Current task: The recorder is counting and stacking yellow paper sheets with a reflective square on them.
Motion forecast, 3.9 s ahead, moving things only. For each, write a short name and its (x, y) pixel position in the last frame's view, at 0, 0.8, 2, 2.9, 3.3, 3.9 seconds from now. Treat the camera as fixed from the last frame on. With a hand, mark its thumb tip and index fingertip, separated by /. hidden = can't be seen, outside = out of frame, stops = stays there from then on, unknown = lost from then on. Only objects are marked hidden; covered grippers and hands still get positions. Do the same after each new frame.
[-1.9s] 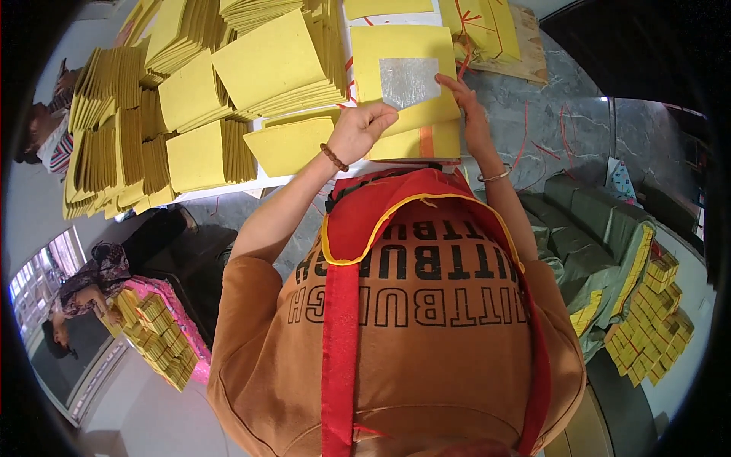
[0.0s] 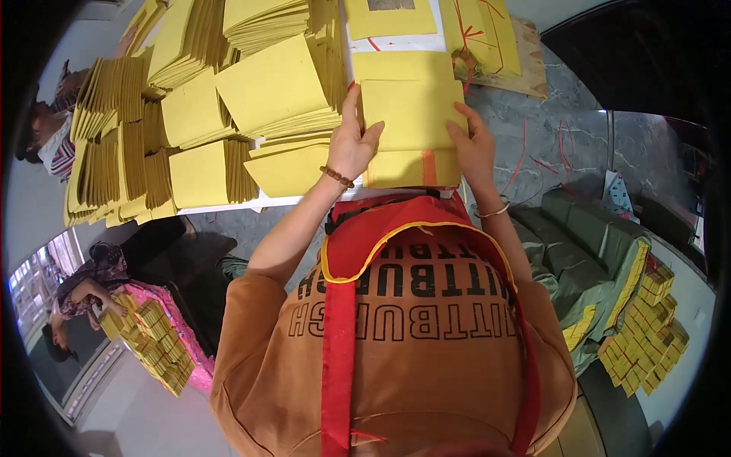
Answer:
bunch of yellow foil-square sheets: (409, 115) (409, 114) (296, 167) (294, 164) (292, 173) (292, 173)
left hand: (380, 126)/(356, 90) (422, 142)/(425, 106) (304, 179)/(311, 153) (294, 200)/(283, 164) (315, 171)/(307, 153) (318, 169)/(307, 150)
right hand: (449, 125)/(455, 106) (435, 124)/(439, 100) (341, 199)/(315, 181) (332, 189)/(319, 181) (304, 175)/(296, 167) (290, 126)/(277, 106)

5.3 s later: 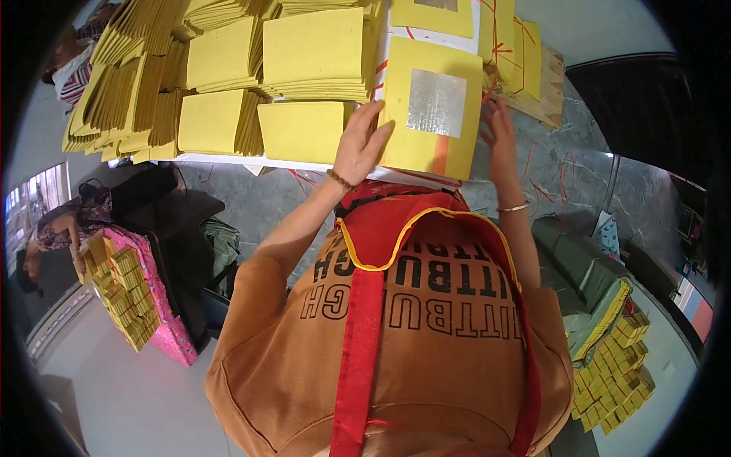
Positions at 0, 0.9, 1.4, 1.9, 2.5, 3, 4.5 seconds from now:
left hand: (386, 129)/(381, 106) (332, 138)/(318, 115) (378, 138)/(373, 114) (402, 137)/(378, 103) (410, 171)/(424, 139) (413, 143)/(409, 139) (420, 158)/(433, 145)
right hand: (494, 110)/(495, 98) (476, 117)/(471, 103) (481, 116)/(481, 101) (475, 128)/(484, 111) (472, 138)/(476, 121) (482, 132)/(462, 137) (468, 139)/(462, 133)

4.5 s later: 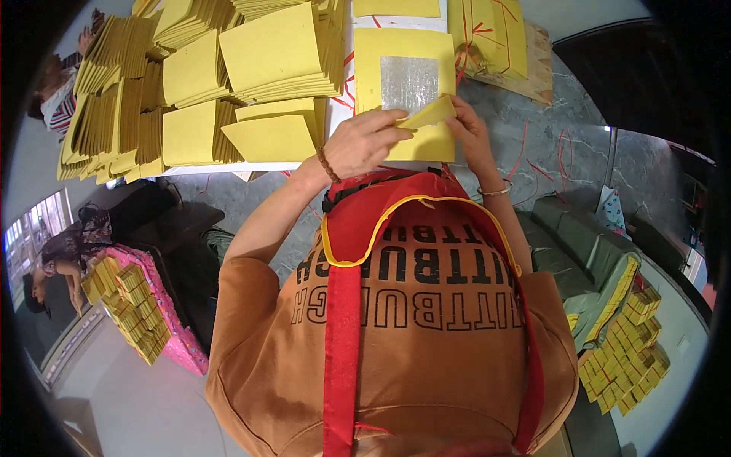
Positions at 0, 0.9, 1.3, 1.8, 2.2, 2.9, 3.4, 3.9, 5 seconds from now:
bunch of yellow foil-square sheets: (407, 85) (409, 85) (411, 90) (407, 80) (408, 80) (409, 79) (407, 81) (420, 41) (278, 127)
left hand: (395, 145)/(407, 130) (389, 136)/(388, 105) (367, 128)/(383, 108) (371, 90)/(366, 88) (374, 85)/(357, 65) (422, 101)/(423, 73) (419, 114)/(422, 76) (415, 65)/(418, 42) (290, 164)/(300, 125)
right hand: (447, 120)/(440, 115) (445, 120)/(442, 102) (455, 125)/(454, 104) (451, 95)/(457, 82) (445, 98)/(451, 81) (444, 96)/(450, 81) (425, 103)/(432, 75) (321, 207)/(306, 199) (310, 168)/(310, 157)

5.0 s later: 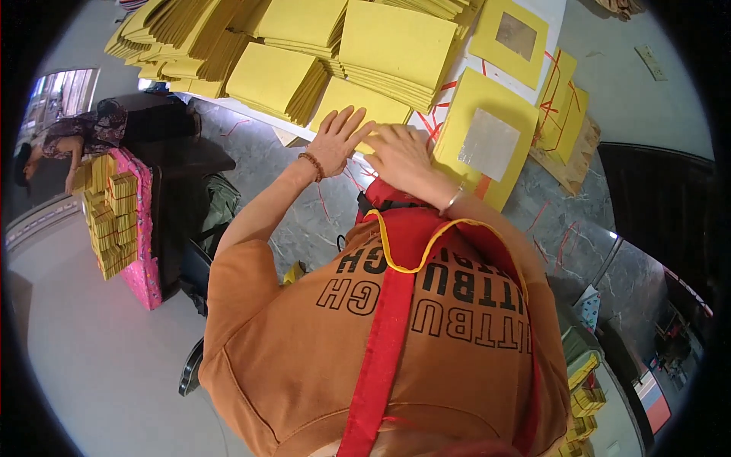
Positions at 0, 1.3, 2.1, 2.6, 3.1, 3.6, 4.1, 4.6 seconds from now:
left hand: (343, 151)/(373, 121) (367, 128)/(370, 117) (434, 99)/(437, 69) (432, 99)/(436, 66) (450, 192)/(472, 167) (459, 171)/(459, 166) (457, 159)/(452, 160) (452, 157)/(450, 161)
right hand: (368, 165)/(371, 155) (440, 50)/(432, 36) (520, 168)/(511, 158) (510, 164)/(507, 155) (484, 168)/(488, 152) (519, 160)/(494, 156) (509, 170)/(500, 159) (485, 183)/(495, 159)

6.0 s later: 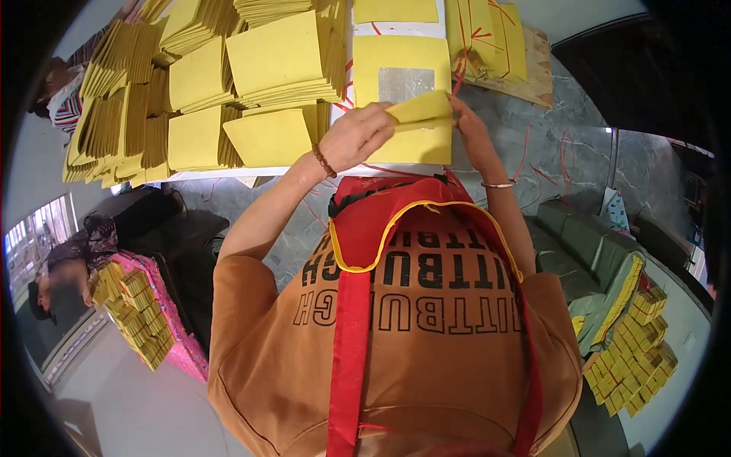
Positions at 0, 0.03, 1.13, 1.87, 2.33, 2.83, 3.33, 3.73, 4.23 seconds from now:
bunch of yellow foil-square sheets: (403, 89) (403, 89) (405, 93) (405, 92) (411, 123) (412, 113) (409, 96) (407, 97) (401, 104)
left hand: (390, 142)/(395, 130) (388, 133)/(391, 124) (386, 164)/(406, 140) (380, 143)/(394, 122) (371, 157)/(379, 117) (372, 137)/(373, 126) (372, 109)/(362, 91) (415, 130)/(416, 89) (417, 132)/(423, 99)
right hand: (443, 122)/(437, 109) (444, 121)/(438, 107) (444, 113)/(437, 108) (439, 125)/(438, 112) (442, 163)/(440, 152) (439, 139)/(439, 133) (437, 110)/(452, 87) (436, 110)/(447, 92) (444, 106)/(451, 83)

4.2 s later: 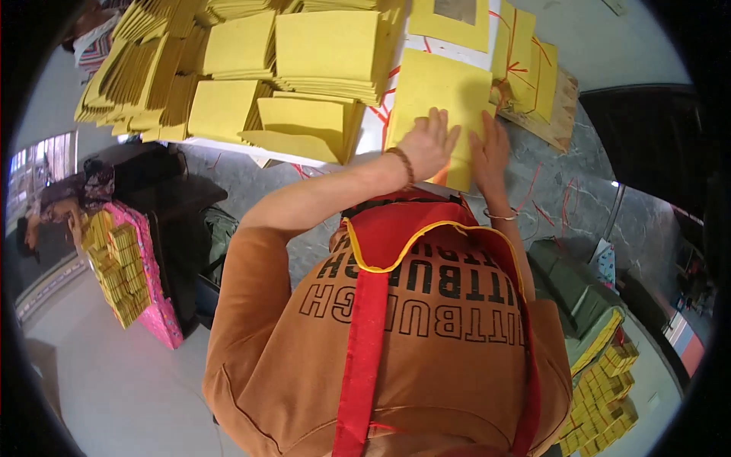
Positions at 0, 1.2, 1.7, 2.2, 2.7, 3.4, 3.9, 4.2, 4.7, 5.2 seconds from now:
bunch of yellow foil-square sheets: (439, 126) (311, 130) stops
left hand: (443, 153)/(457, 123) (314, 148)/(326, 124) (312, 153)/(323, 123) (308, 159)/(320, 120) (388, 164)/(406, 139) (408, 162)/(411, 156) (407, 162)/(407, 157) (401, 168)/(414, 163) (399, 172)/(413, 165) (401, 182)/(426, 176)
right hand: (474, 135)/(486, 114) (343, 187)/(319, 164) (333, 192)/(331, 181) (348, 158)/(340, 133) (456, 146)/(454, 133) (484, 133)/(465, 124) (500, 127)/(487, 102) (496, 125)/(480, 103) (484, 145)/(482, 119) (448, 186)/(459, 148)

